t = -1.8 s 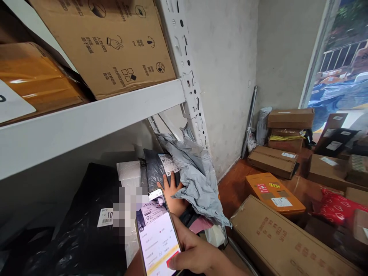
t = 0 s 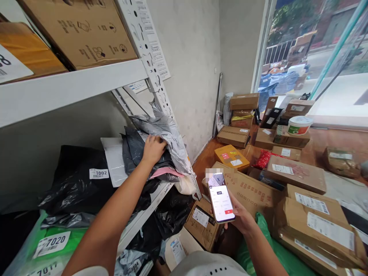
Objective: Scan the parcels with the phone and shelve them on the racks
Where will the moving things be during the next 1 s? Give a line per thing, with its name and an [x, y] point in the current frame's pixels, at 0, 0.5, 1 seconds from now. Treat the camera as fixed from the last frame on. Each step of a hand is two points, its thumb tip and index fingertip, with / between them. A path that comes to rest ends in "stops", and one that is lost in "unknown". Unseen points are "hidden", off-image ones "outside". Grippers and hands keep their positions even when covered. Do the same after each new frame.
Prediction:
smartphone: [220, 196] [216, 192] [203, 187]
light gray plastic parcel: [171, 144] [161, 147] [162, 149]
left hand: [164, 148]/[166, 141] [163, 159]/[155, 159] [159, 145]/[160, 144]
right hand: [230, 211]/[220, 184] [224, 204]/[217, 181] [209, 195]/[203, 179]

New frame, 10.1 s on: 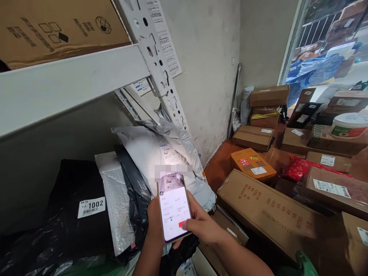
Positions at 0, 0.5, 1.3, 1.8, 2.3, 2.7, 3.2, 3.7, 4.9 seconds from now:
smartphone: [174, 205] [166, 222] [213, 219] [235, 246] outside hidden hidden hidden hidden
right hand: [181, 231]/[173, 190] [175, 257]/[163, 203] [233, 255]/[210, 196] outside/[233, 227] unknown

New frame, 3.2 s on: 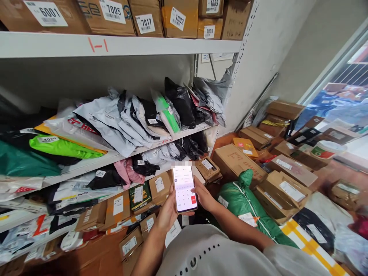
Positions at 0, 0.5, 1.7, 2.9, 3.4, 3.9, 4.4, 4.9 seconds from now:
smartphone: [185, 188] [187, 194] [216, 170] [209, 142] [204, 147] [203, 146] [201, 148] [195, 148]
left hand: [176, 189]/[178, 179] [181, 213]/[177, 184] [198, 164]/[195, 160] [186, 137]/[179, 138] unknown
right hand: [191, 191]/[185, 181] [195, 203]/[186, 187] [222, 167]/[215, 167] [212, 140]/[208, 141] [208, 145]/[202, 146] [206, 144]/[202, 146] [204, 146]/[200, 148] [198, 146]/[194, 147]

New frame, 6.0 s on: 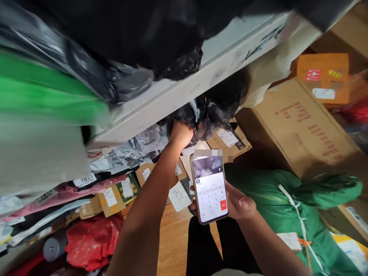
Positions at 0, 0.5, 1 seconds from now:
smartphone: [210, 188] [171, 145] [177, 122]
right hand: [239, 202]/[206, 177] [173, 136]/[166, 146] [171, 124]/[171, 121]

